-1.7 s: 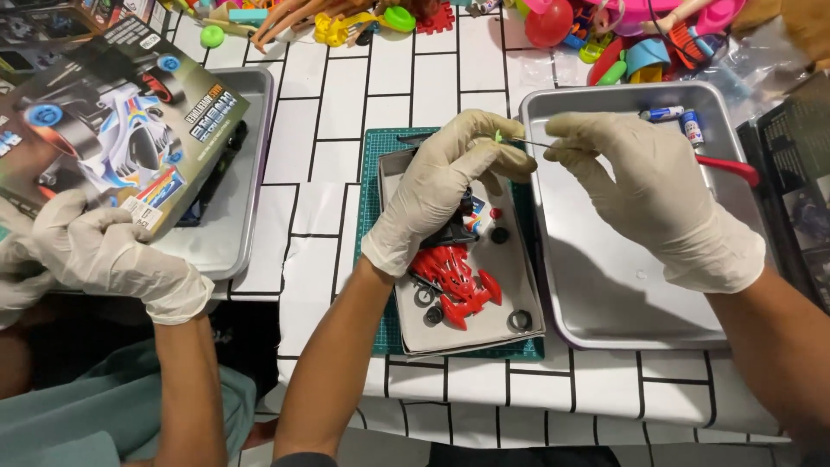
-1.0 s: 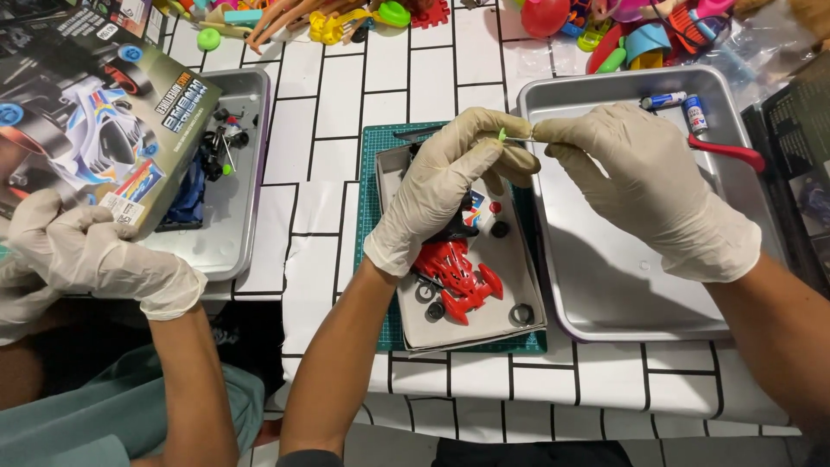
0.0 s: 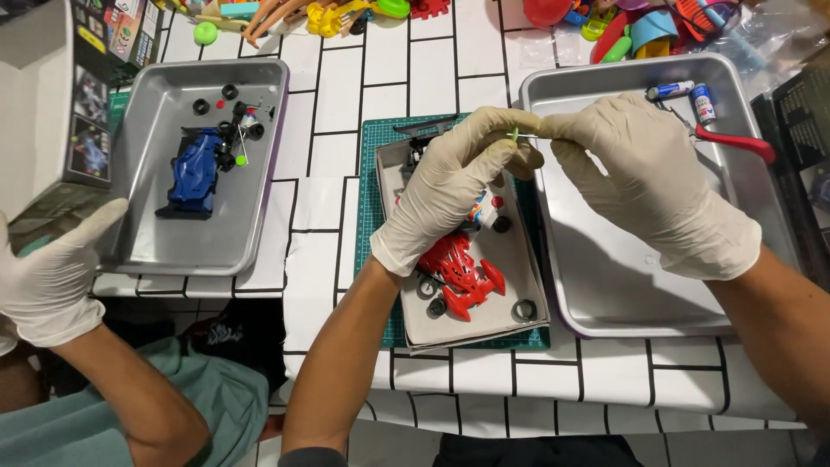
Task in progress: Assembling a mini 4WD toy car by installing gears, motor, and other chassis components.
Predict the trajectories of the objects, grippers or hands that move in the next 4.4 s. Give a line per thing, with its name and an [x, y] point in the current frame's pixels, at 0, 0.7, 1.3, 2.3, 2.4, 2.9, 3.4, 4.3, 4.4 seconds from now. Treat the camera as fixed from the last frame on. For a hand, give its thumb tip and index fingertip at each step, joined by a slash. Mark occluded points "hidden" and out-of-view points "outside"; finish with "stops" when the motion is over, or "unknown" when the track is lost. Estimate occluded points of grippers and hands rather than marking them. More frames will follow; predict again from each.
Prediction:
metal axle with green gear: [527, 135] [529, 134] [527, 133] [520, 150] [519, 152] [519, 146] [507, 156] [507, 162] [510, 163]
black toy car chassis with motor: [428, 169] [428, 169] [428, 169] [432, 184] [432, 186] [461, 180] [488, 197] [490, 205] [493, 205]
left hand: [513, 139]/[540, 128] [509, 137]/[534, 114] [506, 140]/[526, 117] [408, 127]/[408, 125] [409, 128]/[407, 128] [444, 116]/[450, 118] [472, 125]/[481, 126] [485, 130]/[496, 137] [486, 130]/[497, 135]
right hand: [567, 126]/[546, 121] [566, 127]/[559, 134] [564, 127]/[561, 136] [554, 140]/[549, 138] [549, 143]/[547, 138] [547, 137]/[545, 131] [537, 150]/[531, 143] [540, 151]/[527, 158] [537, 158]/[535, 157]

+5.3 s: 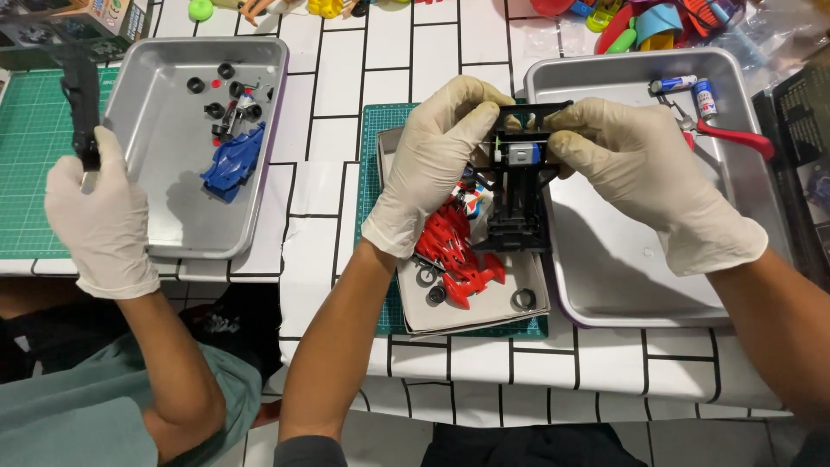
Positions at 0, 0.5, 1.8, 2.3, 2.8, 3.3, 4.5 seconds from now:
metal axle with green gear: [521, 143] [543, 120] [542, 119] [543, 119] [555, 119] stops
black toy car chassis with motor: [520, 178] [542, 158] [545, 156] [546, 155] [565, 155] [558, 153] [558, 150]
left hand: [495, 105]/[507, 108] [512, 126]/[515, 120] [510, 127]/[511, 134] [511, 127]/[512, 133] [522, 128]/[519, 145] [515, 128]/[516, 136] [512, 122]/[513, 138]
right hand: [552, 143]/[537, 131] [572, 119]/[571, 102] [575, 118]/[567, 100] [575, 116]/[570, 97] [582, 110]/[577, 91] [579, 110]/[579, 86] [584, 108]/[587, 84]

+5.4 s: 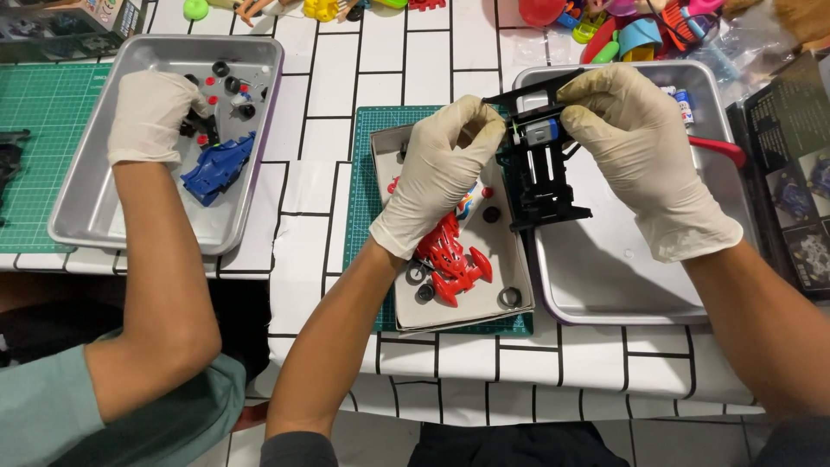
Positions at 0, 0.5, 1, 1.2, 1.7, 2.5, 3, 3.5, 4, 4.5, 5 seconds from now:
metal axle with green gear: [533, 122] [536, 117] [491, 80] [435, 49] [413, 37] [511, 97] [520, 105] [522, 107] [522, 107] [525, 110] [512, 94]
black toy car chassis with motor: [541, 154] [544, 152] [485, 120] [439, 94] [418, 81] [498, 136] [506, 139] [507, 144] [507, 141] [508, 146] [503, 130]
small black wheel: hidden hidden hidden [452, 187] [442, 190] [574, 107] [557, 112] [558, 116] [557, 115] [557, 119] [544, 97]
left hand: [498, 123]/[497, 137] [523, 149]/[515, 126] [473, 104]/[471, 62] [414, 80]/[407, 29] [391, 69]/[387, 21] [479, 115]/[490, 69] [489, 122]/[498, 76] [491, 124]/[500, 79] [492, 122]/[494, 78] [495, 124]/[497, 81] [484, 113]/[473, 57]
right hand: [566, 114]/[567, 93] [571, 109]/[574, 93] [558, 116]/[558, 92] [531, 154]/[519, 140] [448, 194]/[439, 188] [580, 117]/[570, 91] [561, 120]/[561, 98] [560, 127]/[560, 102] [559, 122]/[562, 99] [554, 128]/[562, 102] [560, 119]/[581, 95]

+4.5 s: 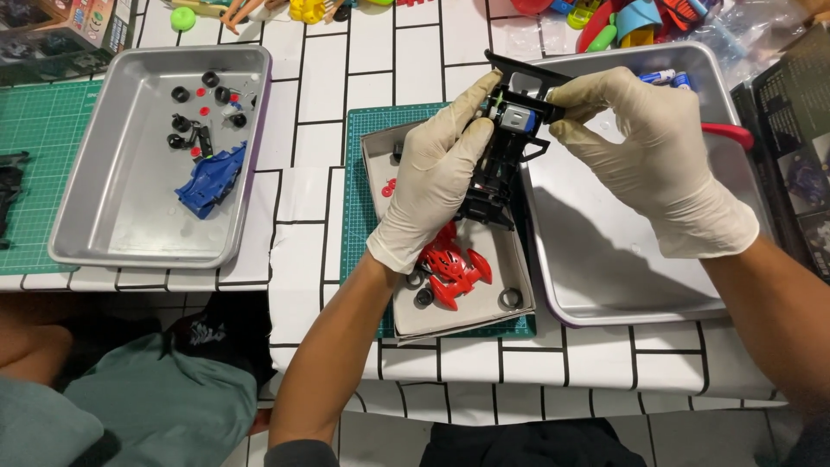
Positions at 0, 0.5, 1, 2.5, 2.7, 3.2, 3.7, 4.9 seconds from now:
metal axle with green gear: [520, 106] [506, 90] [500, 87] [423, 94] [431, 96] [460, 106] [494, 134] [494, 137]
black toy car chassis with motor: [504, 145] [498, 128] [525, 119] [408, 46] [417, 47] [440, 52] [490, 75] [488, 86]
small black wheel: [554, 114] [539, 92] [530, 56] [382, 98] [390, 99] hidden hidden hidden
small black wheel: [488, 215] [488, 215] [488, 215] hidden hidden [532, 138] stops
left hand: [489, 123]/[489, 78] [477, 112]/[463, 53] [497, 130]/[488, 74] [424, 81]/[409, 52] [431, 83]/[417, 50] [451, 93]/[450, 65] [489, 117]/[489, 80] [485, 119]/[482, 78]
right hand: [552, 123]/[559, 96] [558, 113]/[579, 87] [554, 147]/[547, 123] [491, 216]/[501, 215] [497, 208]/[497, 211] [531, 144]/[517, 124] [537, 133]/[536, 112] [525, 136]/[529, 119]

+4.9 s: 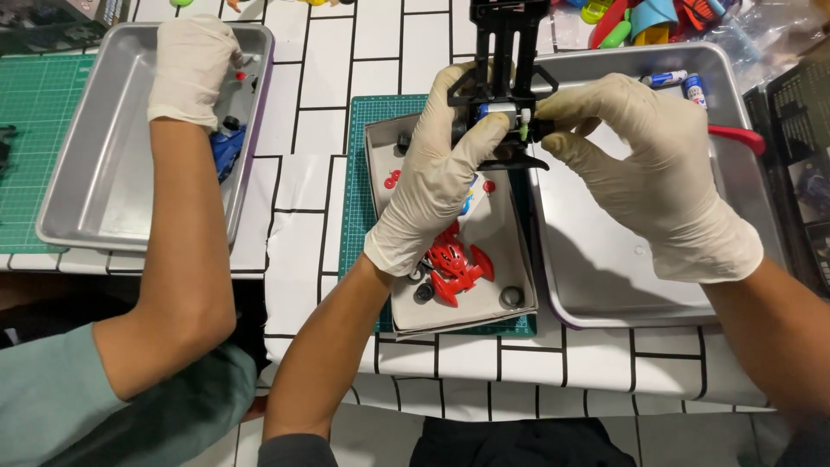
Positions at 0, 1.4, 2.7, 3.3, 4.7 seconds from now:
metal axle with green gear: [507, 131] [417, 80] [522, 116] [540, 118] [545, 118]
black toy car chassis with motor: [503, 78] [387, 32] [479, 90] [490, 96] [494, 98]
small black wheel: [542, 130] [441, 66] [556, 96] [563, 72] [570, 74]
left hand: [500, 112]/[497, 68] [421, 64]/[397, 37] [517, 124]/[510, 118] [509, 134]/[510, 122] [511, 120]/[516, 121]
right hand: [538, 132]/[545, 114] [477, 165]/[475, 150] [565, 100]/[572, 73] [511, 166]/[568, 49] [510, 152]/[581, 41]

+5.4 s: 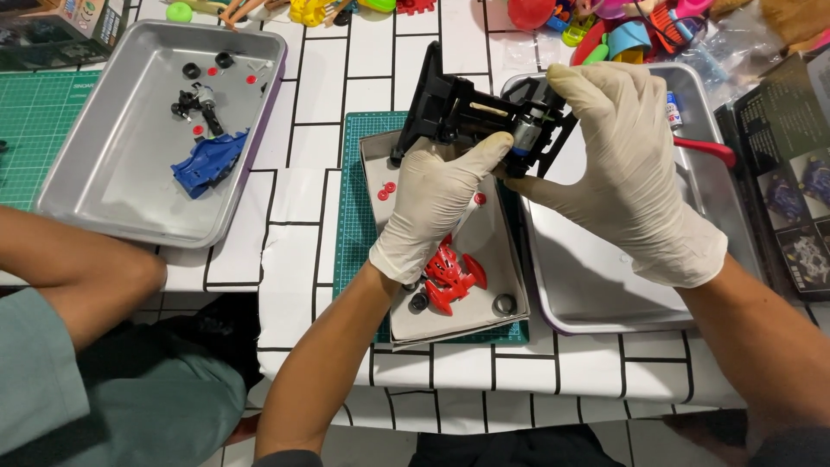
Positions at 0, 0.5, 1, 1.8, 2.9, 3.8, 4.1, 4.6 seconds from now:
metal axle with green gear: [536, 137] [536, 133] [526, 124] [514, 150] [511, 160] [507, 151] [506, 146] [529, 131]
black toy car chassis with motor: [486, 117] [486, 114] [477, 106] [481, 110] [485, 116] [478, 108] [470, 103] [483, 110]
small black wheel: [515, 170] [518, 166] [509, 159] hidden [476, 177] [473, 169] [472, 167] [509, 169]
small black wheel: [554, 97] [550, 93] [541, 84] [542, 127] [541, 142] [537, 134] [538, 123] [549, 89]
left hand: [506, 137]/[510, 135] [509, 140]/[513, 131] [499, 125]/[475, 184] [489, 120]/[495, 110] [491, 122]/[500, 106] [486, 118]/[483, 91] [483, 114]/[482, 94] [495, 125]/[469, 128]
right hand: [504, 159]/[554, 74] [512, 160]/[553, 70] [499, 177]/[575, 44] [579, 108]/[545, 102] [533, 149]/[534, 124] [538, 143]/[536, 113] [528, 149]/[529, 103] [496, 181]/[560, 57]

